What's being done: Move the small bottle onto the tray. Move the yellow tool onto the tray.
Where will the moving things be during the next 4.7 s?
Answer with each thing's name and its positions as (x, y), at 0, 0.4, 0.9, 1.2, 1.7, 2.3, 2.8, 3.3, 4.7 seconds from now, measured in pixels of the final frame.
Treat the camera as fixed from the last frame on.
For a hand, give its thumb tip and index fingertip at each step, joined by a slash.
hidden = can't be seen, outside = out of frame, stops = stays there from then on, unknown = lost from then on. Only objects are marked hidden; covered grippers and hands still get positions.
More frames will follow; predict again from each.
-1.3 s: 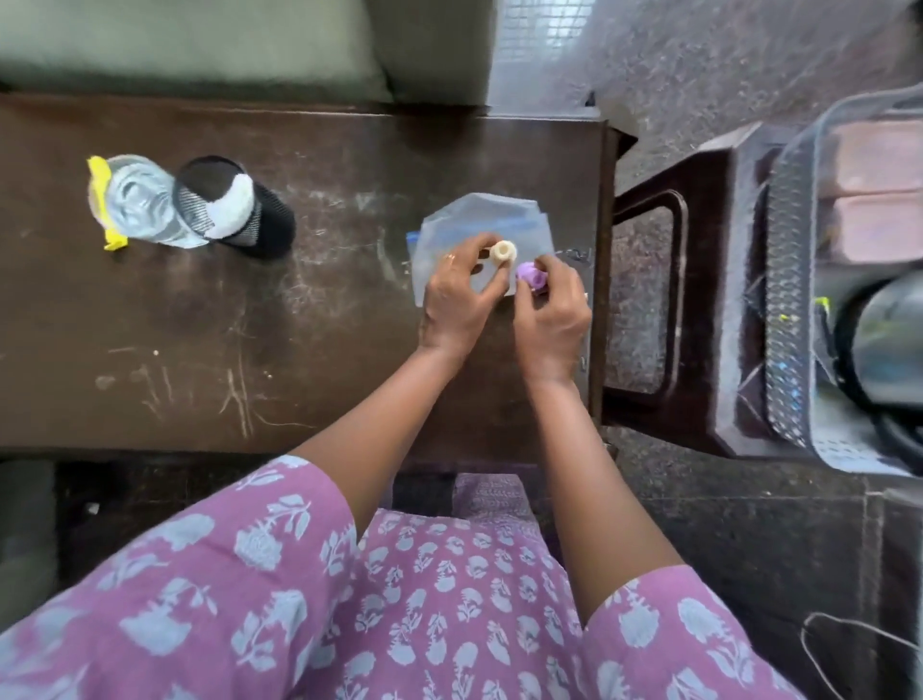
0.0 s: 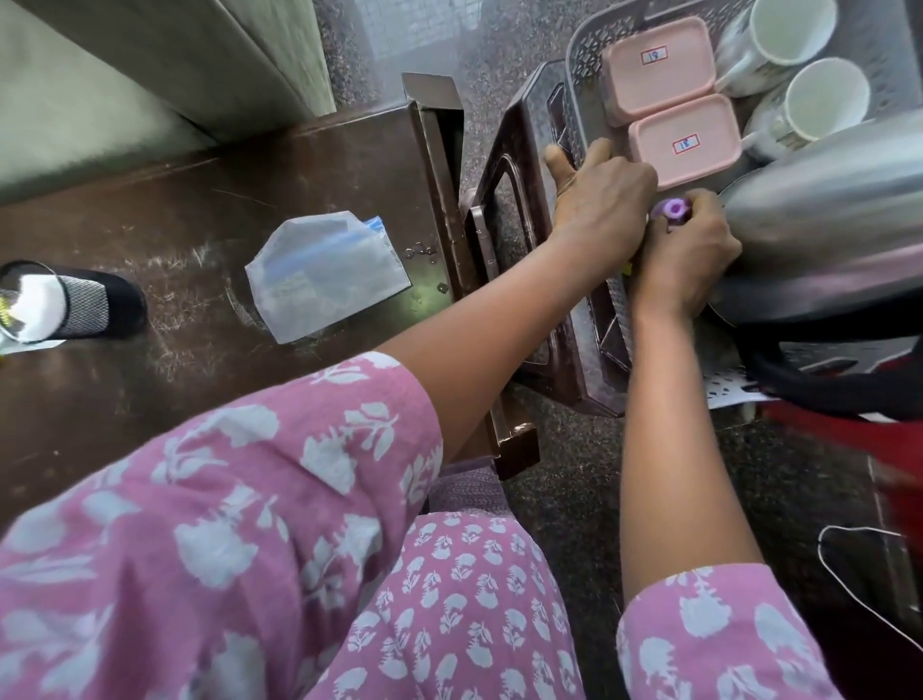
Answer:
long yellow clip tool: outside outside outside outside outside outside (7, 415) (145, 360) (604, 161)
left hand: (631, 196)/(627, 197) (586, 204)/(589, 188) (353, 271)/(362, 257) (233, 323)/(243, 309) (57, 408)/(66, 395) outside outside (117, 385)/(125, 371) (556, 101)/(605, 61)
right hand: (684, 213)/(677, 206) (636, 242)/(636, 223) (396, 275)/(386, 256) (251, 330)/(242, 320) (58, 403)/(64, 399) outside (60, 411)/(62, 418) (181, 348)/(169, 331) (630, 190)/(623, 182)

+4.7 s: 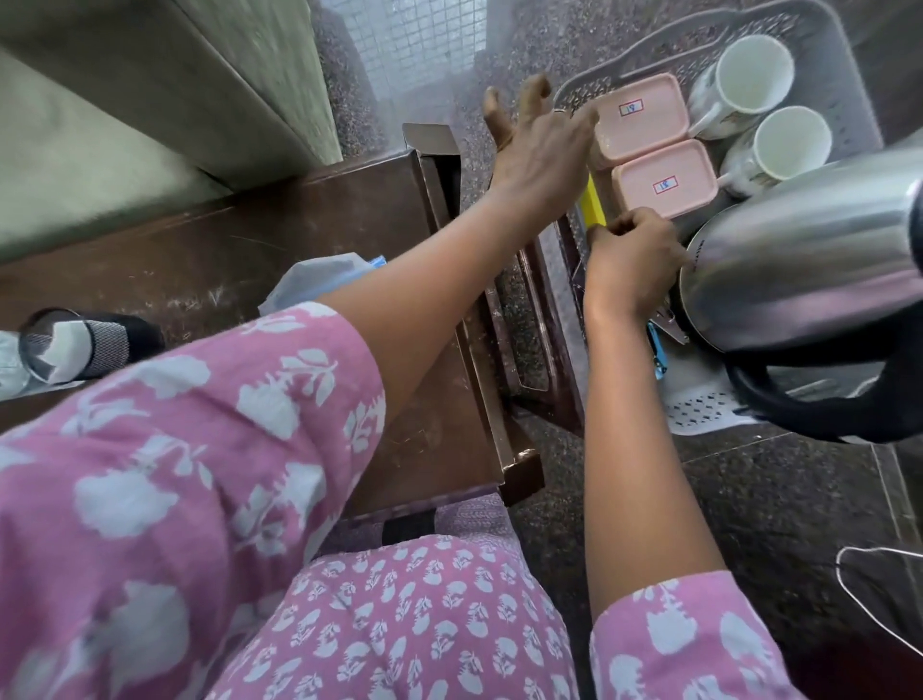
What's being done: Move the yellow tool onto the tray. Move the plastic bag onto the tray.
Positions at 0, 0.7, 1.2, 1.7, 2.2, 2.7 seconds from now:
clear plastic zip bag: (320, 283) (320, 283) (338, 304) (343, 311) (366, 323) (495, 190)
left hand: (543, 153)/(586, 115) (487, 224)/(513, 189) (341, 304)/(320, 268) (332, 292)/(293, 263) (305, 300)/(318, 318) (373, 153)/(395, 171)
right hand: (615, 229)/(609, 221) (572, 236)/(566, 242) (395, 297)/(416, 286) (365, 334)/(406, 335) (382, 331)/(396, 317) (520, 226)/(536, 206)

